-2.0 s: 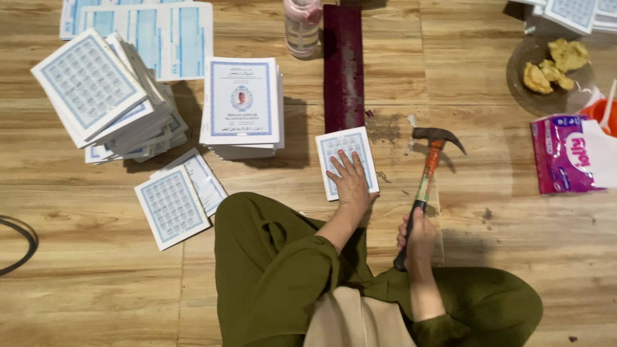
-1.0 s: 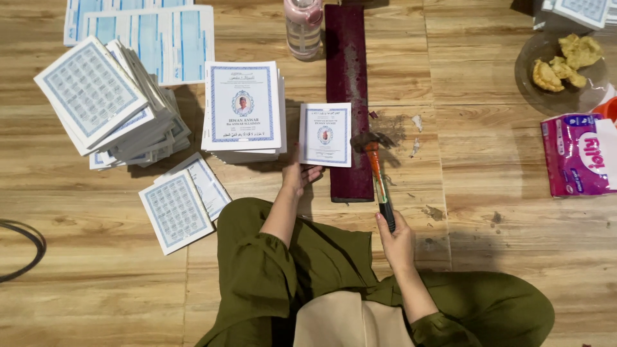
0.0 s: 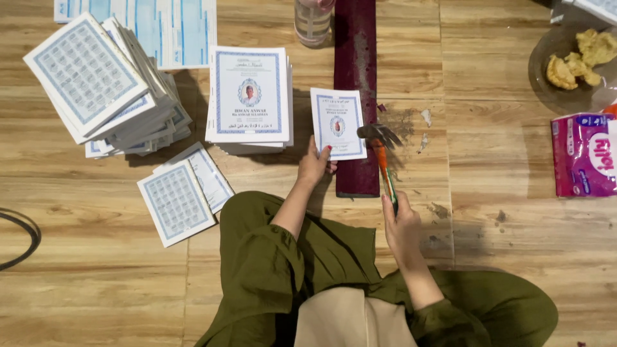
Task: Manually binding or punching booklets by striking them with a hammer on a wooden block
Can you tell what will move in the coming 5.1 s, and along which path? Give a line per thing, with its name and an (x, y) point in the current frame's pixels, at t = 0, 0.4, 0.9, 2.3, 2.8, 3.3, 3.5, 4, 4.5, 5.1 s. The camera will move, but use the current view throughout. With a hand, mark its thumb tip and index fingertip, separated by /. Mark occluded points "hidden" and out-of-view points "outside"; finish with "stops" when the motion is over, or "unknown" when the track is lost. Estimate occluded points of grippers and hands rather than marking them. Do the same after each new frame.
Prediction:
claw hammer with orange and black handle: (388, 181) (394, 181) (384, 179) (393, 146) (386, 150) (415, 180) (403, 177) (395, 186) (392, 185) (393, 177)
white booklet with blue border: (338, 124) (340, 127) (341, 129) (341, 134) (342, 135) (160, 208) (173, 187) (161, 196) stops
white booklet with blue border: (249, 93) (249, 93) (249, 93) (249, 93) (249, 93) (249, 93) (249, 93) (249, 93) (265, 119) (251, 95)
left hand: (338, 147)/(320, 136) (338, 150)/(320, 138) (336, 153)/(321, 140) (329, 156)/(322, 145) (329, 157)/(323, 146) (143, 244)/(147, 240) (158, 215)/(143, 212) (291, 123)/(231, 81) (273, 175)/(229, 99) (282, 137)/(203, 124)
right hand: (385, 199)/(386, 203) (388, 200)/(389, 204) (378, 193)/(383, 198) (390, 157)/(394, 167) (384, 159)/(390, 170) (412, 193)/(400, 203) (399, 194)/(389, 205) (393, 203)/(386, 215) (392, 203)/(385, 215) (385, 197)/(388, 204)

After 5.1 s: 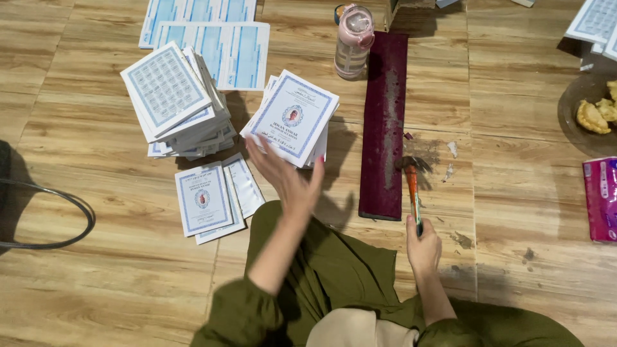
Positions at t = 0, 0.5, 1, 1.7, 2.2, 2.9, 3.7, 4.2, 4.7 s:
claw hammer with orange and black handle: (415, 205) (402, 178) (401, 181) (401, 181) (401, 181) (397, 176) (426, 210) (403, 210) (411, 202)
white booklet with blue border: (293, 117) (293, 117) (299, 128) (303, 91) (297, 90) (313, 97) (363, 176) (372, 173) (368, 163)
stack of booklets with portrait covers: (291, 126) (289, 120) (297, 133) (308, 109) (300, 111) stops
left hand: (319, 152)/(257, 134) (252, 145)/(270, 144) (240, 137)/(275, 139) (247, 109)/(279, 115) (322, 112)/(264, 77) (298, 106)/(280, 85) (365, 202)/(332, 176) (358, 189)/(341, 180) (357, 176)/(354, 171)
right hand: (408, 220)/(410, 228) (374, 144)/(376, 139) (343, 82)/(339, 106) (369, 139)/(361, 133) (360, 172)/(377, 158) (401, 209)/(409, 205) (418, 238)/(419, 240) (401, 243)/(404, 235) (403, 223)/(407, 220)

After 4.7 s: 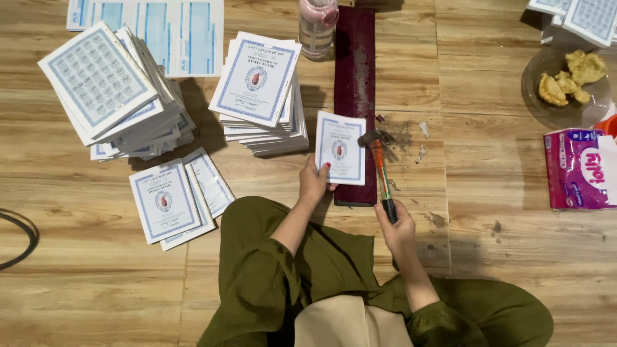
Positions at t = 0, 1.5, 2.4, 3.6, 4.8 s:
claw hammer with orange and black handle: (385, 185) (392, 174) (389, 191) (390, 189) (414, 194)
white booklet with blue border: (340, 148) (339, 146) (339, 145) (340, 136) (350, 127)
left hand: (329, 163)/(325, 159) (329, 162)/(324, 156) (329, 162)/(324, 156) (332, 153)/(324, 146) (339, 147)/(335, 140)
right hand: (378, 208)/(381, 205) (383, 197)/(386, 198) (385, 213)/(385, 216) (387, 210)/(388, 214) (409, 216)/(409, 218)

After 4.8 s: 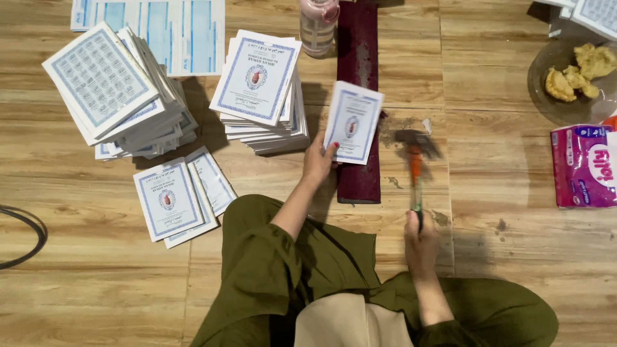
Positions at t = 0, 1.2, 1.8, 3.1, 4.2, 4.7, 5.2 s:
claw hammer with orange and black handle: (416, 191) (401, 201) (386, 173) (391, 175) (385, 190) (398, 184) (386, 195)
white booklet with blue border: (352, 123) (348, 153) (344, 154) (341, 149) (341, 146) (340, 145) (340, 140)
left hand: (340, 144)/(336, 137) (335, 155)/(330, 149) (334, 166)/(327, 155) (332, 162)/(324, 150) (330, 159)/(322, 149) (330, 159)/(322, 148) (330, 154)/(322, 146)
right hand: (411, 213)/(411, 216) (400, 215)/(391, 221) (384, 191)/(387, 195) (385, 197)/(385, 203) (386, 211)/(389, 217) (396, 208)/(396, 209) (384, 215)/(385, 219)

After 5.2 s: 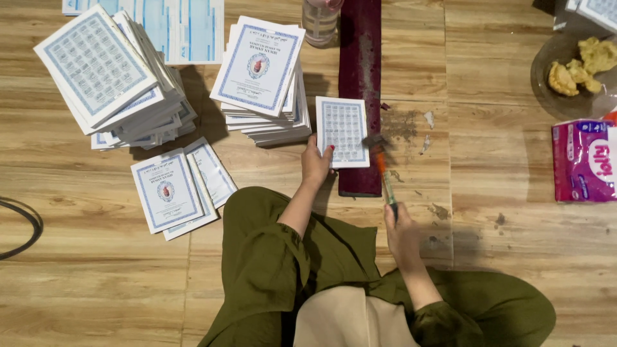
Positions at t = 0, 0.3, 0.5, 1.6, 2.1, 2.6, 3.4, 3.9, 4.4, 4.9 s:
claw hammer with orange and black handle: (388, 188) (389, 195) (405, 189) (394, 176) (385, 173) (404, 160) (384, 153) (393, 171) (395, 190) (446, 195)
white booklet with blue border: (342, 132) (342, 130) (340, 130) (341, 135) (340, 136) (342, 139) (342, 141) (342, 130) (343, 129) (338, 158)
right hand: (386, 208)/(387, 212) (392, 213)/(392, 219) (404, 209)/(404, 216) (391, 202)/(389, 206) (383, 195)/(386, 200) (400, 178)/(393, 184) (383, 170)/(385, 179) (391, 197)/(394, 203) (399, 210)/(392, 216) (443, 208)/(426, 214)

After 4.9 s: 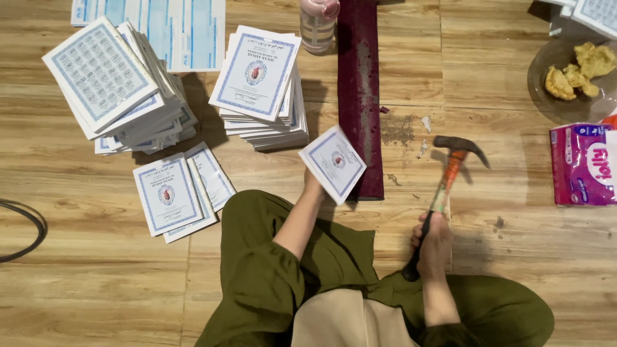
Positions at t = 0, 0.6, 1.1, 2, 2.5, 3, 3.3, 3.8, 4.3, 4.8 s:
claw hammer with orange and black handle: (441, 200) (406, 200) (405, 192) (394, 188) (384, 191) (394, 180) (388, 169) (382, 175) (397, 166) (382, 165)
white booklet with blue border: (334, 164) (317, 176) (334, 141) (339, 133) (338, 132) (338, 133) (338, 135) (339, 138) (341, 140) (342, 143)
left hand: (326, 157)/(321, 146) (278, 138)/(298, 168) (334, 163)/(325, 155) (331, 155)/(322, 144) (331, 154)/(323, 144) (332, 155)/(326, 147) (331, 157)/(324, 147) (332, 159)/(323, 146) stops
right hand: (438, 212)/(422, 219) (409, 214)/(398, 224) (401, 213)/(395, 219) (391, 210)/(390, 216) (381, 212)/(382, 218) (394, 202)/(390, 208) (387, 191)/(386, 195) (380, 192)/(384, 198) (395, 187)/(392, 192) (378, 185)/(382, 193)

